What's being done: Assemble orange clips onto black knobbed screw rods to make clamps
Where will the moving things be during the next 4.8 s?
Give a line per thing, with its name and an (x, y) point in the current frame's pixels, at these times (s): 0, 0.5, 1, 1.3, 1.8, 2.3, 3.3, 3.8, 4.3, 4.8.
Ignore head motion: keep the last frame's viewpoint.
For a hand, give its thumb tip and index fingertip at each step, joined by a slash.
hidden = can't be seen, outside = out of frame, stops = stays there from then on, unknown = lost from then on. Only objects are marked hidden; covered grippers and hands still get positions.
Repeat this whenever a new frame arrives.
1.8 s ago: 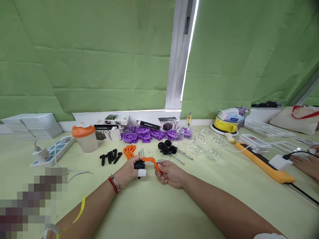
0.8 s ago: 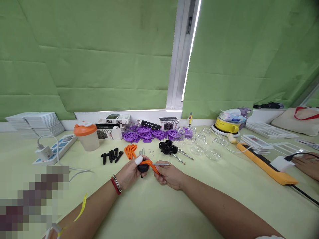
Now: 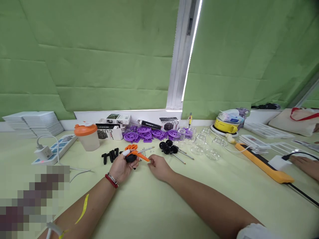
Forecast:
black knobbed screw rod: (132, 157) (124, 154) (124, 155) (127, 157) (140, 164) (143, 169) (146, 171) (146, 169) (143, 167) (143, 167)
orange clip: (139, 154) (131, 151) (132, 151) (134, 153) (147, 162) (151, 167) (154, 168) (153, 165) (150, 164) (150, 164)
metal pin: hidden hidden hidden (145, 148) (147, 152) (147, 158) (147, 157) (145, 156) (143, 157) (142, 158)
left hand: (132, 151)/(135, 152) (123, 148)/(125, 149) (124, 149)/(126, 149) (127, 150)/(129, 151) (140, 153)/(145, 158) (144, 157)/(151, 162) (147, 160)/(153, 163) (145, 159)/(153, 162) (143, 155)/(148, 159) (143, 154)/(148, 160)
right hand: (149, 165)/(147, 161) (145, 158)/(146, 156) (146, 159)/(145, 158) (150, 152)/(149, 152) (154, 150)/(154, 150) (153, 153)/(154, 155) (151, 152)/(152, 154) (147, 152)/(148, 154) (146, 151)/(146, 151) (146, 153)/(144, 152)

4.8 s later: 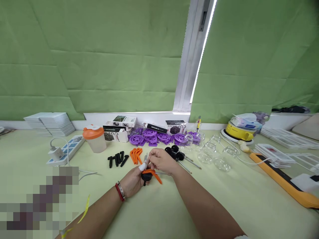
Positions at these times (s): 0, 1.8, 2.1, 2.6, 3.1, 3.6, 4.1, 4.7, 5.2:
black knobbed screw rod: (147, 176) hidden hidden (142, 165) (145, 160) (146, 162) (147, 163) (149, 166) (146, 167)
orange clip: (154, 173) hidden hidden (147, 159) (150, 155) (149, 156) stops
metal pin: (147, 167) hidden hidden (145, 174) (149, 168) (150, 169) (152, 168) stops
black plastic handle piece: (125, 161) hidden hidden (159, 174) (159, 173) (159, 175) (163, 171) (164, 168) (161, 169)
left hand: (147, 162)/(152, 169) (148, 167)/(149, 168) (147, 166)/(148, 167) (140, 158)/(144, 158) (142, 155)/(146, 155) (142, 158)/(146, 156) (147, 161)/(151, 161) (149, 163)/(152, 162) (149, 164)/(151, 163)

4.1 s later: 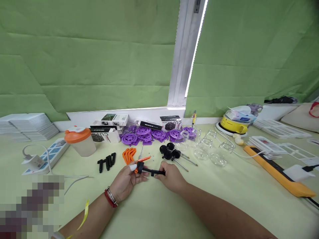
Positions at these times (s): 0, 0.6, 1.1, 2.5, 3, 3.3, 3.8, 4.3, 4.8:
black knobbed screw rod: (140, 167) (142, 170) (140, 171) (137, 171) (137, 172) (138, 173) (138, 171) (140, 174) (142, 174)
metal pin: (146, 172) (149, 174) (146, 174) hidden hidden (143, 178) (144, 179) (145, 181) hidden
black plastic handle piece: (158, 173) (160, 170) (157, 172) (156, 174) (155, 176) (152, 177) (153, 181) (152, 182) (153, 183)
left hand: (140, 164)/(145, 164) (143, 167)/(146, 165) (143, 168)/(144, 166) (148, 176)/(143, 168) (148, 177)/(144, 169) (136, 167)/(135, 162) (146, 177)/(139, 160) (150, 188)/(144, 170) (147, 182)/(144, 174)
right hand: (156, 176)/(161, 174) (158, 175)/(155, 172) (157, 174)/(152, 171) (158, 177)/(153, 177) (157, 179)/(152, 178) (155, 181)/(150, 178) (153, 185)/(150, 186) (153, 186)/(150, 186) (153, 188)/(150, 190)

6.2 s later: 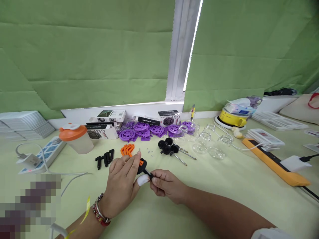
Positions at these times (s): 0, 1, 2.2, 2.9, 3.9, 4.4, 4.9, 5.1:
black knobbed screw rod: (142, 166) (140, 167) (140, 167) (144, 174) (139, 185) stops
orange clip: (141, 163) (141, 160) (140, 161) hidden (125, 194) stops
black plastic handle piece: (152, 177) (151, 187) (152, 187) (150, 189) hidden hidden hidden hidden
small metal nut: hidden hidden hidden hidden (152, 162) (142, 175) hidden hidden
left hand: (141, 173)/(142, 152) (153, 190)/(149, 157) (153, 189)/(146, 163) (151, 193)/(147, 165) (140, 174)/(144, 174) (140, 173)/(144, 174) (140, 177)/(143, 177) (141, 177)/(143, 176)
right hand: (153, 179)/(150, 184) (148, 183)/(148, 192) (147, 181)/(146, 190) (147, 182)/(147, 193) (155, 161)/(154, 163) (145, 177)/(143, 175) (139, 183)/(140, 180) (139, 186)/(139, 181)

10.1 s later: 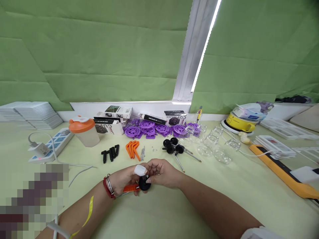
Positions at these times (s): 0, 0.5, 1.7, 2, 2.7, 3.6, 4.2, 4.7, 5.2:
black knobbed screw rod: (145, 183) (144, 183) (144, 182) (145, 184) (144, 184) (144, 184) (149, 165) (142, 165) (141, 167)
orange clip: (130, 188) (130, 188) (130, 188) (130, 189) (130, 189) (129, 190) (144, 181) (144, 155) (146, 156)
left hand: (147, 172)/(148, 174) (147, 171)/(150, 174) (148, 168)/(151, 178) (148, 171)/(150, 176) (149, 173)/(151, 175) (147, 170)/(149, 177) (148, 160)/(153, 156) (151, 177)/(145, 152) (147, 166)/(146, 153)
right hand: (147, 185)/(149, 176) (147, 185)/(148, 176) (147, 185)/(147, 176) (148, 186)/(148, 177) (149, 184)/(148, 178) (150, 184)/(147, 177) (155, 158)/(156, 170) (154, 178)/(159, 182) (152, 179)/(156, 180)

